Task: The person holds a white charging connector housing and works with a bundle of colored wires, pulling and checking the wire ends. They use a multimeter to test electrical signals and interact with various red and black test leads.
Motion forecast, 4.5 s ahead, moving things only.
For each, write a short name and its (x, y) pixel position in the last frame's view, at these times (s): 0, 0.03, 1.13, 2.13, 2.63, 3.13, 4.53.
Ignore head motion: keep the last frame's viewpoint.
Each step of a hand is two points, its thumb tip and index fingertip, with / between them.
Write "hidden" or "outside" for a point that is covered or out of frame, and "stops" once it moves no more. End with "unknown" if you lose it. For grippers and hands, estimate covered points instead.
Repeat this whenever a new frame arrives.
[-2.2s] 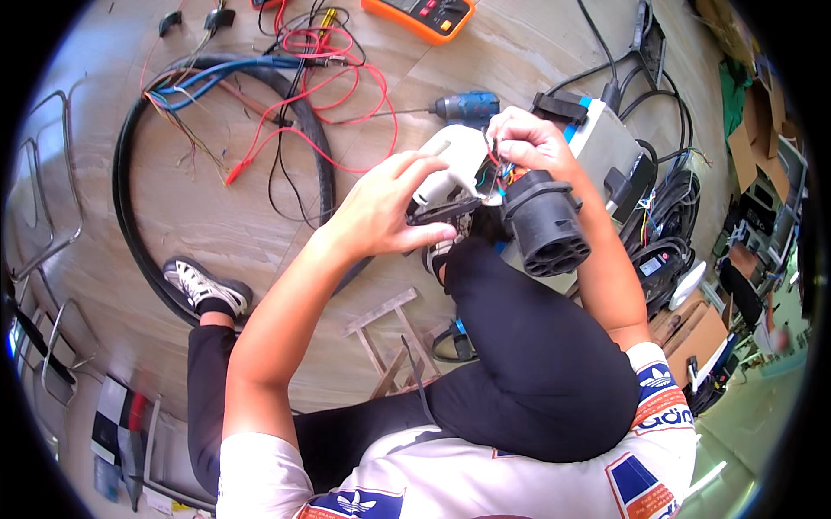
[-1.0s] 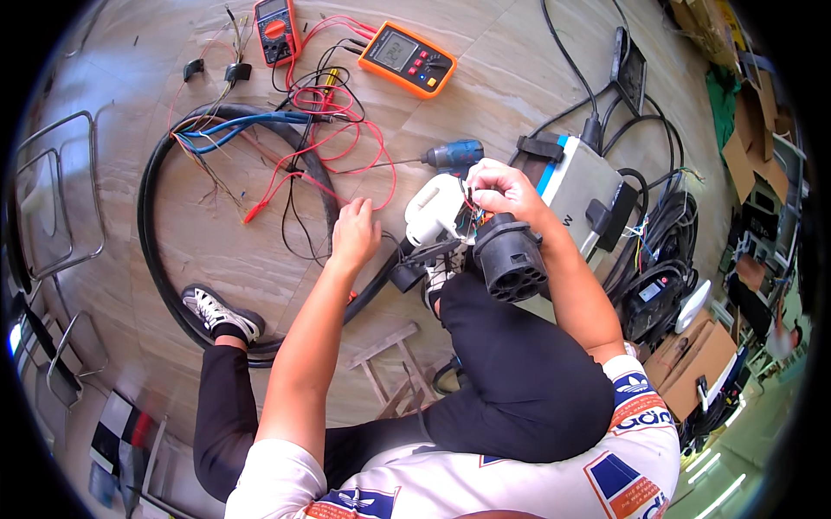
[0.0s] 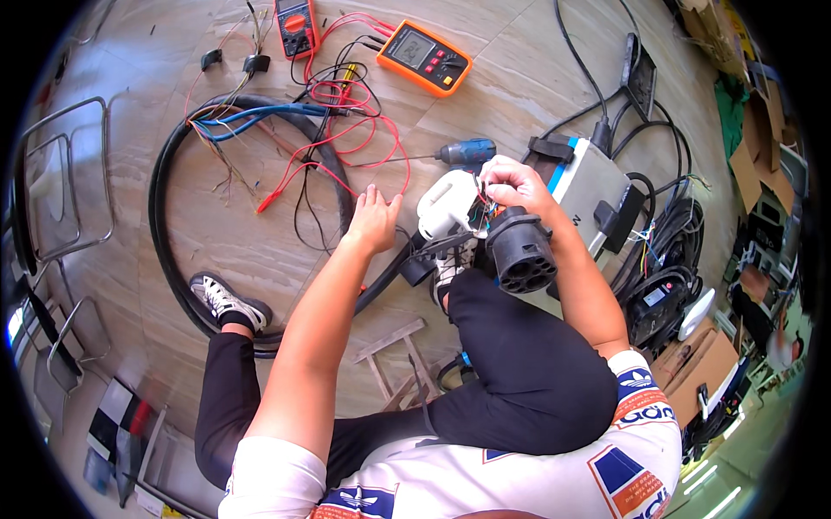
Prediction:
left hand: (387, 231)/(395, 194) (387, 230)/(395, 193) (384, 226)/(399, 195) (382, 226)/(398, 201) (383, 225)/(397, 203) (382, 225)/(397, 203) (410, 211)/(405, 213)

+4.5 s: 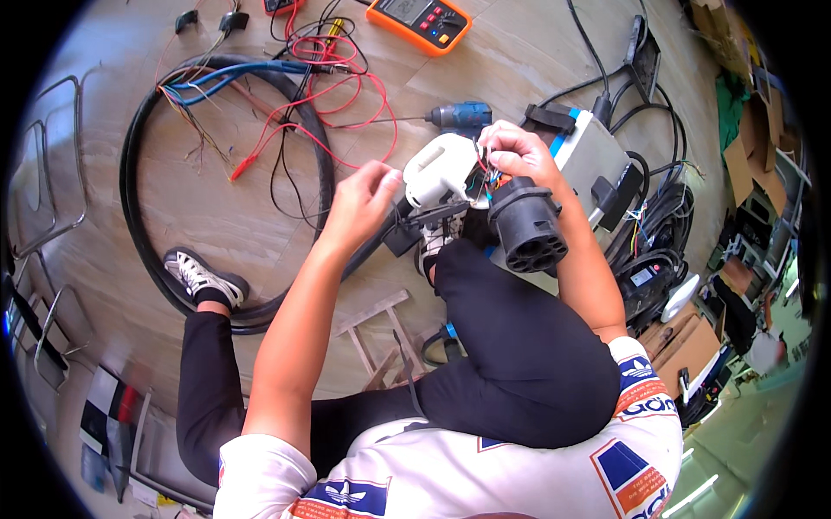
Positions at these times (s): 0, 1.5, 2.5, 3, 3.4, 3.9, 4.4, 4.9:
black test lead clip: (439, 214) (444, 217) (361, 169) (349, 165) stops
left hand: (396, 177)/(390, 179) (434, 237)/(438, 227) (370, 181)/(357, 178) (246, 182)/(239, 182) (239, 163)/(231, 164) (240, 172)/(240, 175) (244, 175)/(246, 173) (245, 173)/(236, 183)
right hand: (490, 159)/(491, 159) (490, 162)/(491, 161) (496, 167)/(489, 140) (496, 151)/(471, 135) (452, 137)/(449, 139) (447, 142)/(446, 142) (455, 146)/(452, 146) (459, 152)/(456, 148)

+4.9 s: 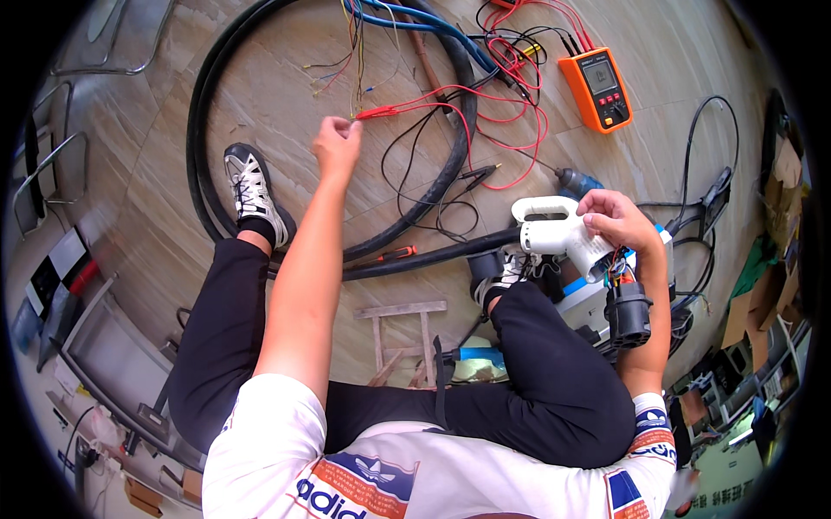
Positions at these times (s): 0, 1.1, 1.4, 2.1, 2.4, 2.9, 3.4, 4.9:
red test lead clip: (375, 113) (479, 68) (470, 64) (432, 76) (425, 73) (410, 83) hidden (397, 68)
left hand: (359, 119)/(340, 123) (489, 92)/(474, 77) (483, 70)/(468, 65) (458, 87)/(425, 59) (437, 90)/(417, 64) (420, 97)/(403, 72) (418, 42)/(413, 45) outside

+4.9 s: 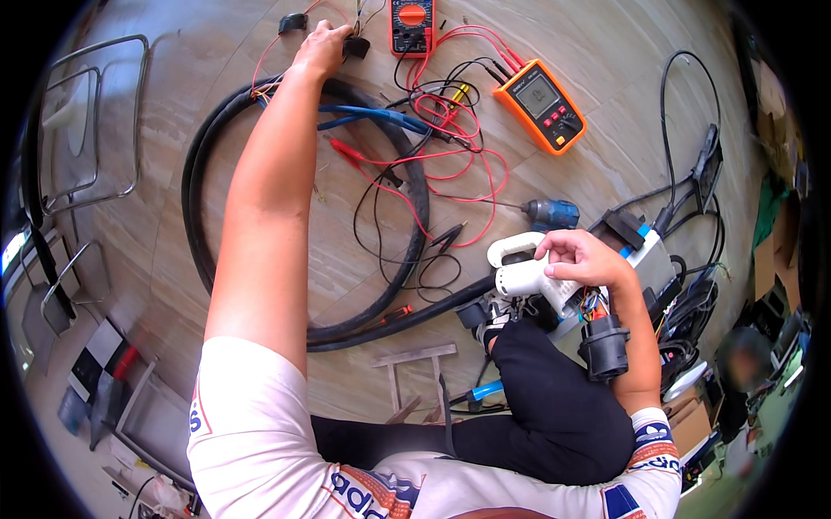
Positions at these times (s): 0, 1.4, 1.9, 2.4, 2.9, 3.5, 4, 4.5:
small black ring component with thin wires: (356, 47) (351, 53) (347, 58) (340, 54) stops
left hand: (336, 50)/(352, 29) (335, 60)/(343, 37) (337, 58)/(339, 42) (317, 54)/(318, 36) (359, 58)/(327, 45) (356, 63)/(330, 43) (357, 63)/(329, 47) (352, 58)/(328, 41)

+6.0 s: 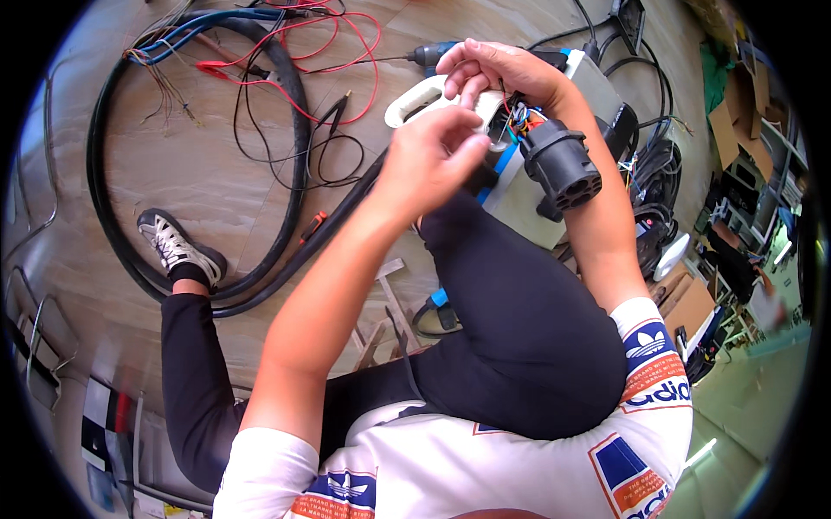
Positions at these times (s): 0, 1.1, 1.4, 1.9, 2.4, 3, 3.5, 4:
left hand: (478, 140)/(470, 127) (503, 142)/(496, 140) (505, 143)/(500, 140) (505, 140)/(497, 135) (511, 138)/(495, 128) (509, 129)/(498, 107) (503, 121)/(492, 115) (497, 109)/(491, 106)
right hand: (462, 41)/(441, 73) (521, 95)/(517, 92) (530, 98)/(519, 83) (532, 101)/(527, 96) (528, 105)/(528, 103) (524, 99)/(520, 94) (519, 89)/(511, 89) (516, 86)/(509, 82)

